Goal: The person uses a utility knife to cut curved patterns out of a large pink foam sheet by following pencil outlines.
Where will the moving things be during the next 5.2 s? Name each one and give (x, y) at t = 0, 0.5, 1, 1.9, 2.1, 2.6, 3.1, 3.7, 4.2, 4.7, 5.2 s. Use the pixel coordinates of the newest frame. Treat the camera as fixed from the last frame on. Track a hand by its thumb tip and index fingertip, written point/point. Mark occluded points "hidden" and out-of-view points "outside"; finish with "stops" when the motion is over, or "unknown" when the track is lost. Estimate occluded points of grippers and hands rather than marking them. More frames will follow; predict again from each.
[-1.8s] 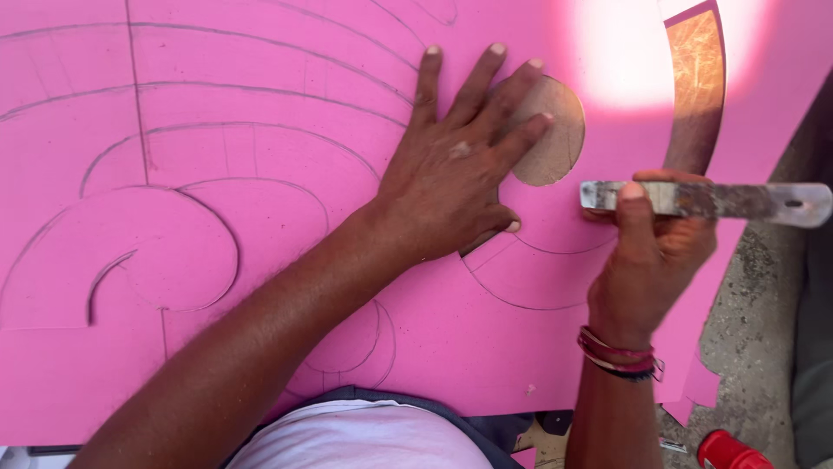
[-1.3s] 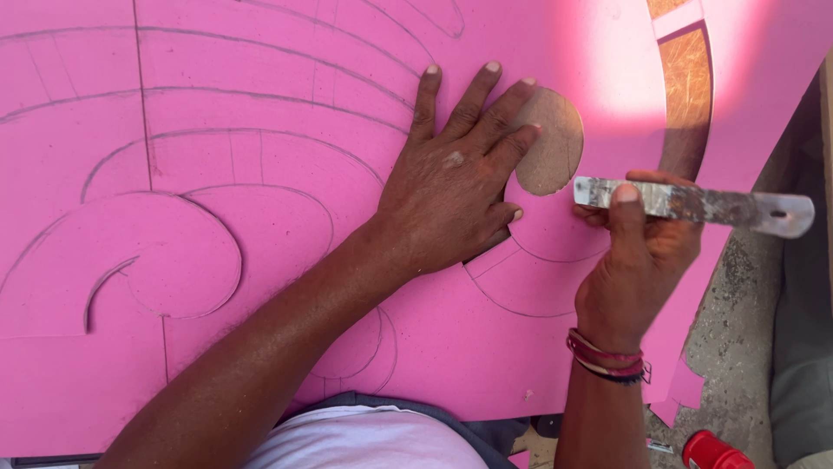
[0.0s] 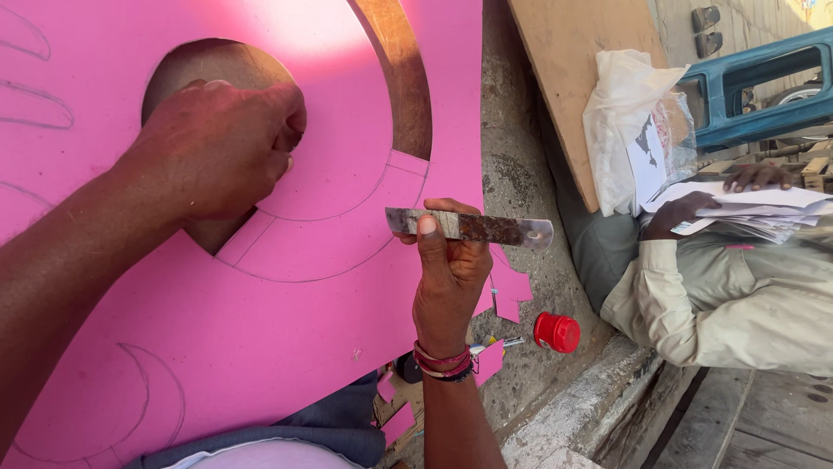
flat metal knife: (469, 227) (462, 237) (499, 252) (473, 250) (473, 249) (468, 252) (375, 297) (100, 163) (205, 143) (285, 94) (286, 84)
left hand: (279, 162)/(283, 140) (291, 147)/(286, 108) (321, 176)/(324, 148) (327, 157)/(321, 128) (299, 140)/(297, 121) (306, 193)/(300, 159) (338, 322)/(365, 267) (151, 181)/(148, 175) (218, 161)/(213, 158) (325, 128)/(315, 157) (322, 129)/(306, 165)
right hand: (427, 221)/(431, 206) (422, 231)/(425, 217) (446, 240)/(454, 229) (426, 243)/(430, 231) (428, 243)/(430, 232) (422, 245)/(425, 234) (353, 341)/(337, 330) (341, 245)/(371, 185) (334, 216)/(355, 162) (328, 217)/(346, 166) (324, 217)/(343, 166)

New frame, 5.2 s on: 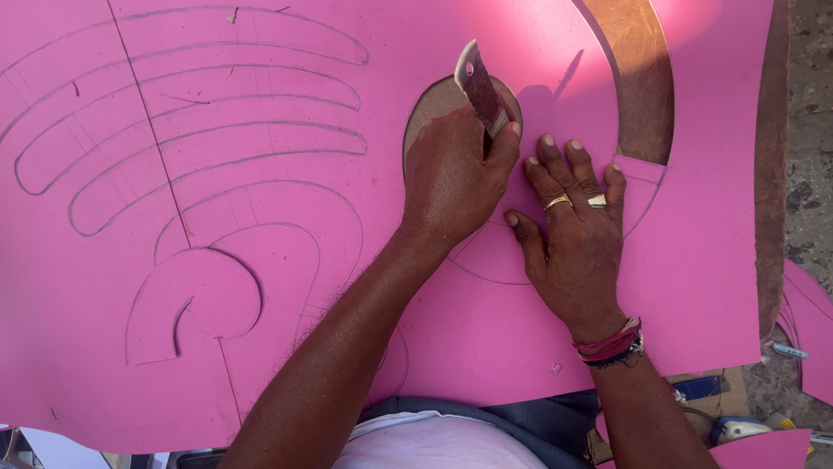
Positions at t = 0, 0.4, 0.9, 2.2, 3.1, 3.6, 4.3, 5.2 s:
flat metal knife: (482, 91) (524, 73) (562, 84) (583, 230) (653, 205) (649, 141) (604, 52) (582, 47)
large pink foam sheet: (325, 137) (325, 137) (325, 137) (325, 137) (325, 137) (288, 75) (283, 15) (283, 15)
left hand: (511, 129)/(495, 163) (523, 124)/(512, 116) (519, 121)/(513, 121) (550, 267)/(568, 206) (461, 341)/(487, 302) (476, 311)/(488, 275) (429, 173)/(482, 43) (436, 165)/(487, 35)
right hand: (508, 212)/(530, 162) (510, 206)/(532, 154) (510, 201)/(531, 152) (555, 236)/(523, 215) (616, 201)/(619, 205) (599, 132)/(605, 121) (556, 54)/(559, 49) (531, 58)/(533, 55)

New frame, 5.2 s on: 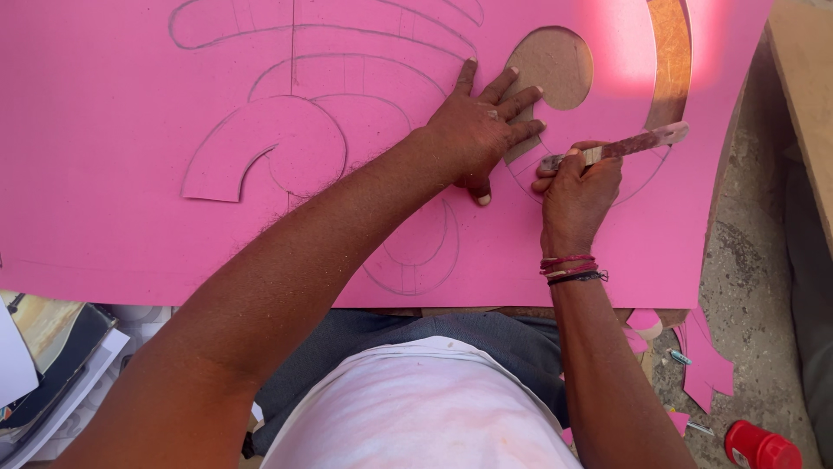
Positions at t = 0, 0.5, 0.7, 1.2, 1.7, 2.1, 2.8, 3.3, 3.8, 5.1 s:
flat metal knife: (613, 149) (580, 166) (579, 167) (619, 154) (598, 159) (571, 172) (727, 214) (698, 231) (691, 253) (629, 290)
large pink foam sheet: (391, 72) (391, 72) (391, 72) (391, 72) (391, 72) (391, 72) (373, 70) (369, 42) (393, 14) (497, 87)
left hand: (477, 213)/(541, 126) (474, 211)/(539, 124) (476, 212)/(539, 126) (472, 216)/(534, 128) (472, 217)/(532, 128) (466, 215)/(523, 125) (366, 327)/(398, 262) (348, 314)/(375, 250) (319, 264)/(348, 209) (378, 137)/(353, 97)
right hand: (574, 148)/(575, 147) (542, 167)/(540, 167) (545, 169)/(543, 166) (580, 148)/(582, 148) (560, 155)/(558, 157) (539, 170)/(538, 169) (691, 211)/(687, 205) (673, 230)/(675, 226) (650, 248)/(653, 243) (594, 280)/(596, 273)

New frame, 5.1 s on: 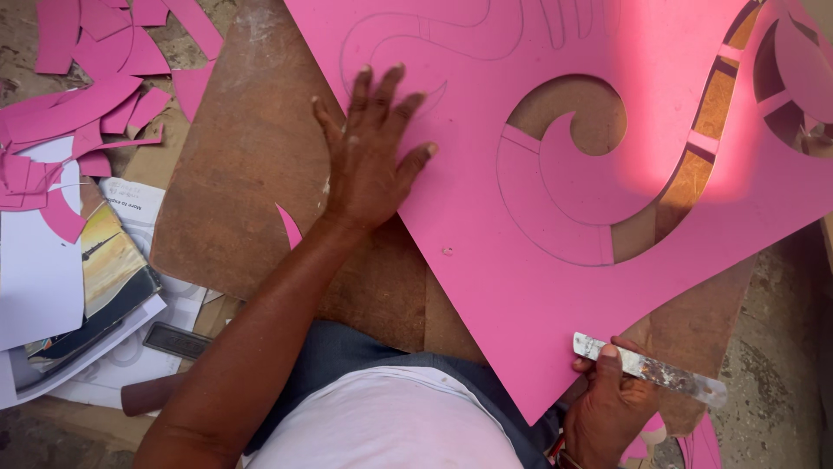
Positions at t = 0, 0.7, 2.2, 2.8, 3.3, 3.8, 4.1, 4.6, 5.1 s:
flat metal knife: (649, 369) outside (534, 94) (518, 84) (513, 80) (507, 93) (499, 103) (498, 123) (497, 146)
large pink foam sheet: (560, 117) (656, 168) (570, 162) stops
tan backing board: (449, 319) (499, 262) (398, 343) stops
left hand: (421, 143)/(406, 96) (590, 366)/(621, 327) (395, 200)/(351, 122) (447, 247)/(438, 151) (447, 245)/(439, 148) (444, 255)/(439, 147) stops
right hand: (613, 346)/(618, 340) outside (502, 104)/(502, 103) (494, 104)/(494, 104) (490, 104)/(488, 101) (481, 116)/(482, 121) (476, 127)/(476, 131) (477, 145)/(475, 151) (476, 169)/(478, 174)

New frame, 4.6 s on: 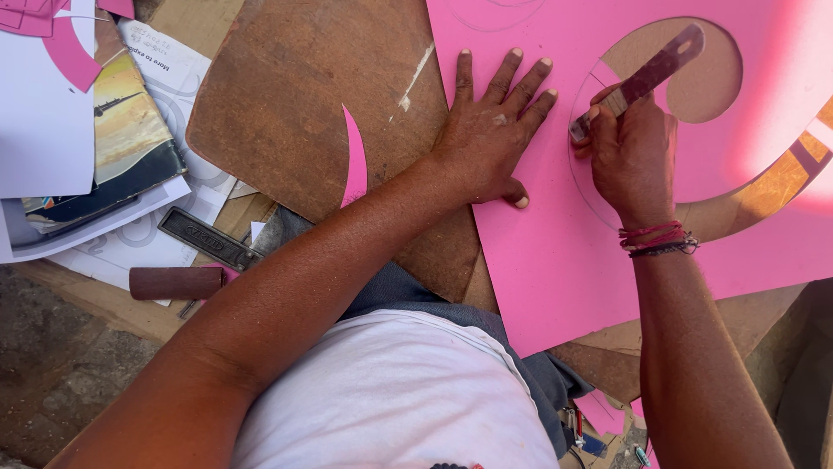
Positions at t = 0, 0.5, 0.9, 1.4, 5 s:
flat metal knife: (638, 83) (629, 111) (622, 133) (619, 163) (678, 234)
right hand: (602, 102)/(594, 108) (593, 131)/(590, 136) (593, 153)/(588, 162) (597, 182)/(606, 196) (661, 238)/(648, 223)

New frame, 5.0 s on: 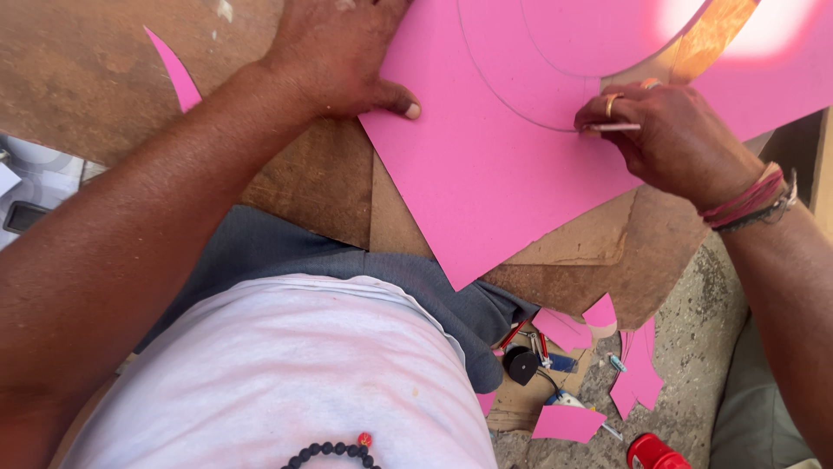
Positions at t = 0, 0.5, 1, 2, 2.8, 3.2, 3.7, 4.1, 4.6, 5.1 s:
flat metal knife: (612, 128) outside outside outside (548, 58) (582, 102) (596, 118) (607, 131) (668, 82) outside
right hand: (594, 136)/(578, 121) outside outside outside (530, 87)/(534, 100) (571, 123)/(576, 130) (579, 136)/(563, 131) (592, 139)/(575, 132) (615, 118)/(607, 111) outside

